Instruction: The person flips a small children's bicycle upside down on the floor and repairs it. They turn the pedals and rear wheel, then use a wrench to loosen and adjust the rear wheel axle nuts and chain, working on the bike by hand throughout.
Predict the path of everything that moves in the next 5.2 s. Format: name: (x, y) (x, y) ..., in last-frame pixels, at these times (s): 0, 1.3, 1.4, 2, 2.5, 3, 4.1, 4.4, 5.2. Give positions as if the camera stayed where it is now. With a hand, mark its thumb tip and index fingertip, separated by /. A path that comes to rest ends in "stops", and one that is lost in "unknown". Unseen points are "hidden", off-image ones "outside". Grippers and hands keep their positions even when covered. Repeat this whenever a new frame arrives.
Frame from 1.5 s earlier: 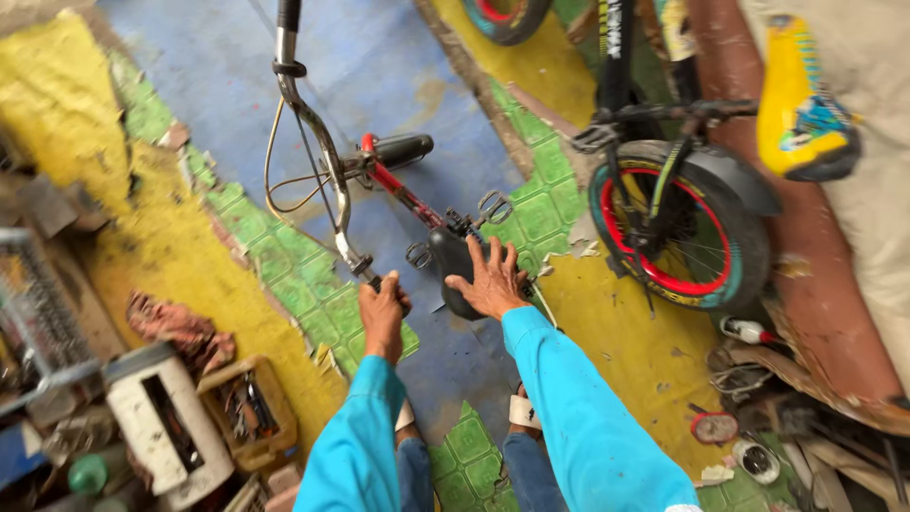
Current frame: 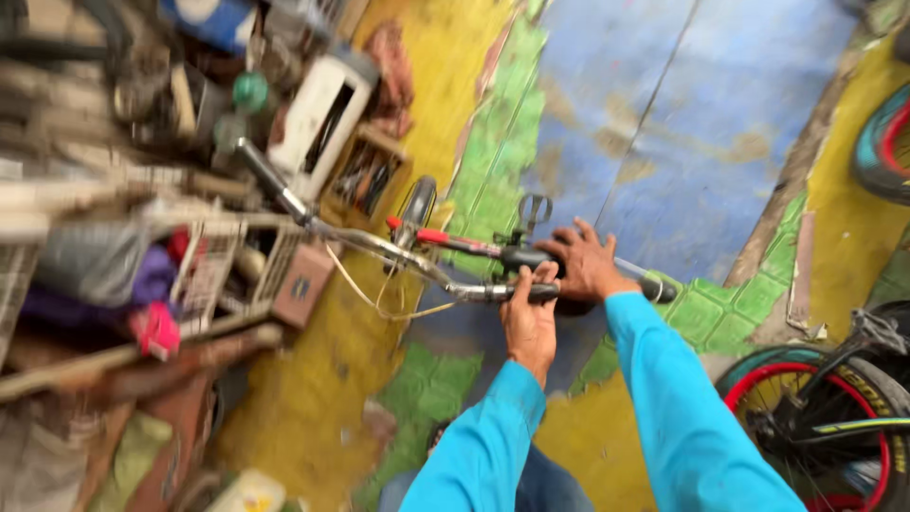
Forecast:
small red and black children's bicycle: (491, 252) (320, 457) (308, 469) (322, 467) (346, 464) (360, 426) (363, 443) (365, 443) (373, 435)
left hand: (521, 268)/(533, 264) outside outside outside outside outside (275, 481)/(262, 485) (278, 478)/(278, 470) (293, 473)/(292, 465)
right hand: (540, 287)/(535, 244) (373, 415)/(346, 381) (359, 417)/(335, 385) (324, 375)/(313, 350) (331, 375)/(321, 351) (334, 388)/(331, 358) (343, 402)/(342, 372) (343, 400)/(344, 372) (356, 383)/(354, 357)

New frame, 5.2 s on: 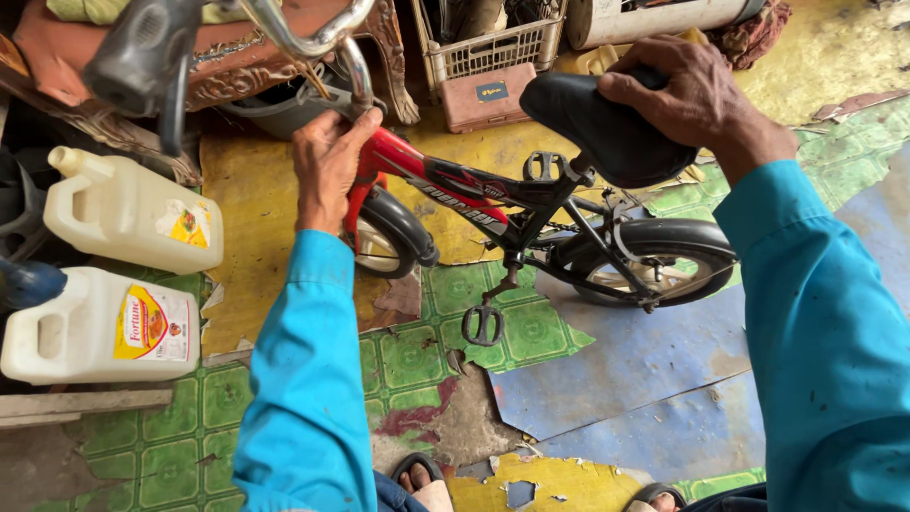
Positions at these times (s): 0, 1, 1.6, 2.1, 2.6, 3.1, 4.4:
small red and black children's bicycle: (495, 203) (544, 211) (592, 217) (592, 219) (589, 215) (574, 245) (575, 272)
left hand: (377, 109)/(374, 113) (425, 130)/(415, 133) (472, 129)/(461, 133) (484, 129)/(468, 133) (500, 130)/(486, 128) (475, 163)/(464, 195) (459, 354)/(434, 336)
right hand: (601, 88)/(619, 71) (690, 89)/(684, 70) (826, 115)/(857, 71) (632, 238)/(640, 250) (621, 291)/(619, 265) (642, 314)/(624, 287) (660, 352)/(654, 330)

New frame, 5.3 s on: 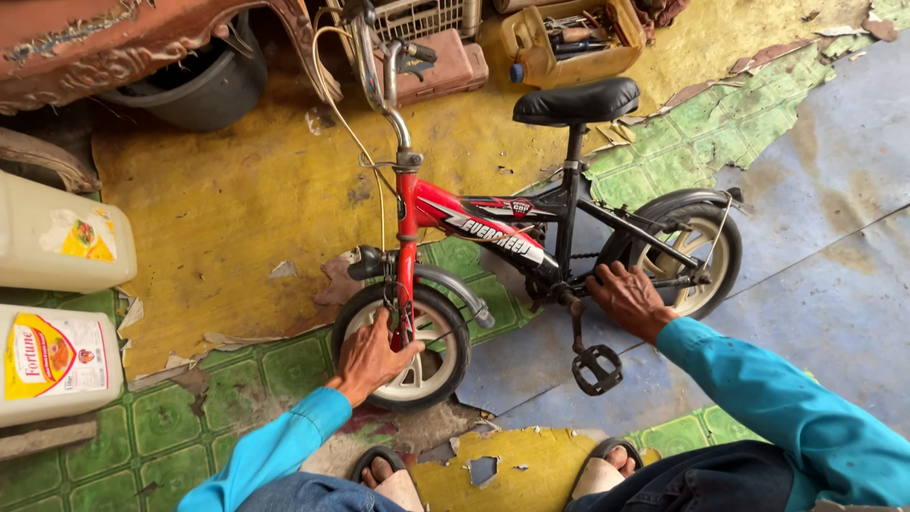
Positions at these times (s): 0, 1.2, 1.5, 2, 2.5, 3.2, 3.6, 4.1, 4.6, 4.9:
small red and black children's bicycle: (512, 239) (495, 245) (509, 262) (496, 205) (505, 161) (516, 165) (430, 137) (432, 193) (405, 182) (399, 186)
left hand: (425, 342)/(400, 317) (390, 311)/(372, 309) (337, 246)/(327, 271) outside/(295, 93) outside (404, 74)/(387, 38) (30, 93)/(44, 57) outside/(11, 70) (40, 93)/(60, 22) (26, 103)/(39, 17)
right hand: (600, 293)/(592, 280) (612, 318)/(587, 282) (607, 292)/(589, 261) (570, 199)/(565, 185) (606, 161)/(583, 143) (663, 231)/(664, 206) (715, 139)/(724, 105) (734, 124)/(738, 87) (648, 135)/(644, 99) (647, 146)/(639, 109)

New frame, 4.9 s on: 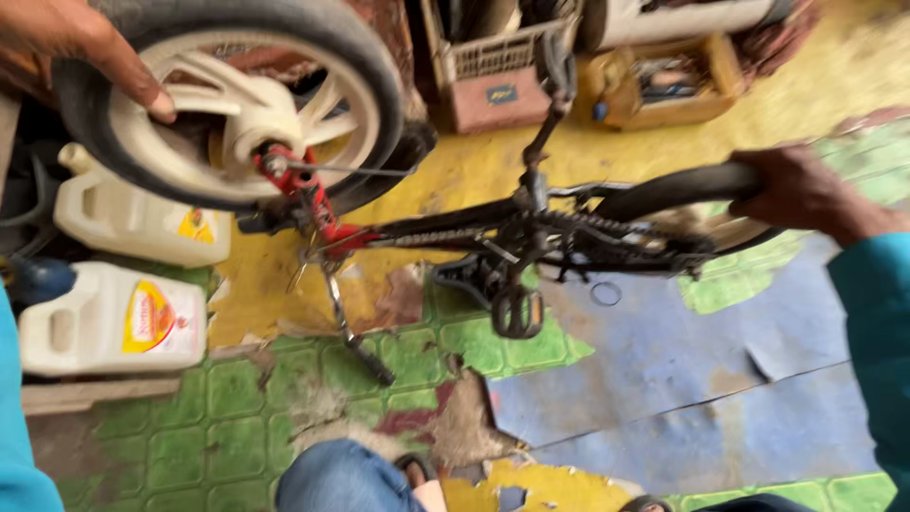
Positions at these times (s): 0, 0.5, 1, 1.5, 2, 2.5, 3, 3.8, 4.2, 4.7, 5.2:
small red and black children's bicycle: (476, 228) (484, 224) (477, 225) (500, 219) stops
left hand: (203, 143)/(219, 72) (204, 149)/(202, 86) (315, 188)/(286, 132) (478, 218)/(484, 182) (480, 211)/(482, 187) (527, 255)/(542, 247) (547, 247)/(566, 231) (562, 253)/(561, 239) (558, 255)/(560, 241) (559, 255)/(553, 252) (549, 261)/(557, 259)
right hand: (728, 212)/(724, 174) (727, 191)/(724, 159) (739, 198)/(749, 150) (729, 195)/(738, 146) (668, 228)/(669, 203) (651, 250)/(650, 211) (621, 278)/(632, 209) (722, 185)/(745, 140) (720, 191)/(736, 144) (723, 190)/(749, 141) (724, 181)/(744, 136)

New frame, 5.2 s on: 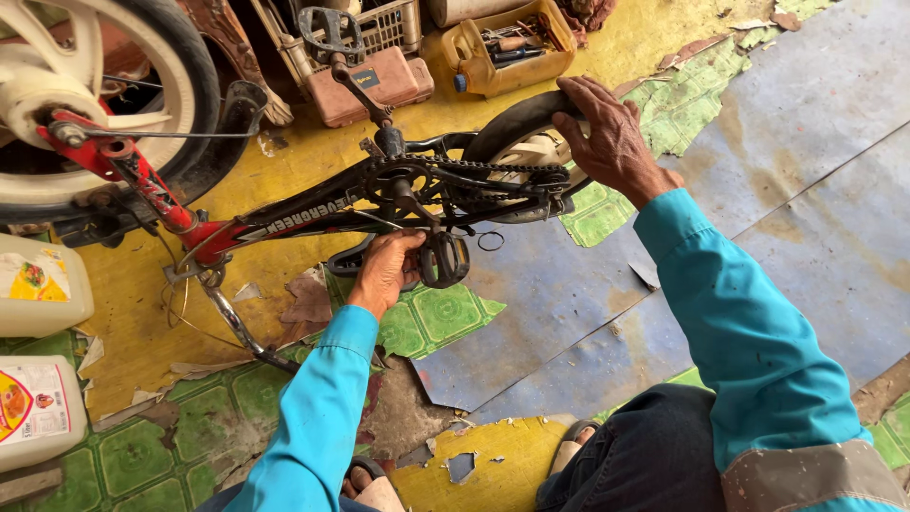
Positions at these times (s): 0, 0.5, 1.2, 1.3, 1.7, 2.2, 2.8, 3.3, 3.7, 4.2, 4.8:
left hand: (428, 226)/(436, 223) (432, 227)/(438, 231) (433, 219)/(444, 210) (435, 221)/(443, 211) (426, 218)/(429, 212) (408, 224)/(413, 220) (392, 215)/(406, 215) (392, 215)/(407, 215) (396, 217)/(410, 216) (376, 211)/(389, 214) (413, 224)/(416, 217)
right hand: (554, 116)/(559, 74) (531, 124)/(538, 81) (438, 292)/(453, 282) (438, 286)/(453, 286) (441, 267)/(448, 267) (426, 278)/(431, 269) (439, 265)/(442, 262) (424, 268)/(428, 235) (440, 287)/(428, 259) (454, 277)/(461, 264) (456, 285)/(462, 275)

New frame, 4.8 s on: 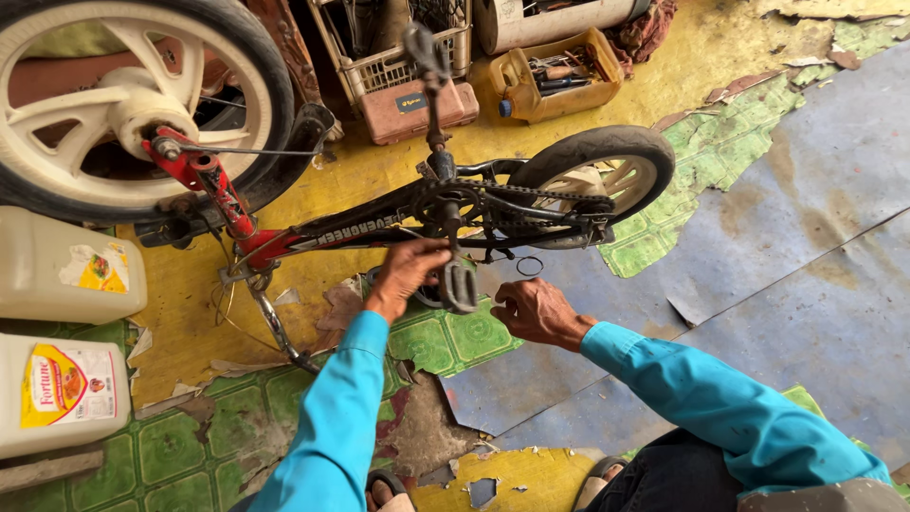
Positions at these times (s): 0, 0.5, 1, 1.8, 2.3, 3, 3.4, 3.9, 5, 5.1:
small red and black children's bicycle: (405, 209) (403, 212) (410, 209) (408, 212) (404, 215) (409, 202) (405, 217) (409, 216) (408, 192) (407, 187)
left hand: (454, 247)/(457, 241) (408, 233)/(411, 232) (473, 238)/(482, 230) (369, 202)/(378, 203) (375, 235)/(375, 226) (485, 159)/(456, 136) (480, 146)/(462, 130) (517, 130)/(498, 135) (487, 151)/(449, 141) (486, 151)/(447, 139)
right hand: (491, 310)/(497, 300) (494, 319)/(498, 308) (503, 329)/(507, 322) (497, 340)/(498, 327) (495, 325)/(492, 312) (582, 164)/(579, 135) (633, 123)/(639, 119) (647, 111)/(654, 116) (562, 113)/(565, 91) (558, 117)/(559, 91)

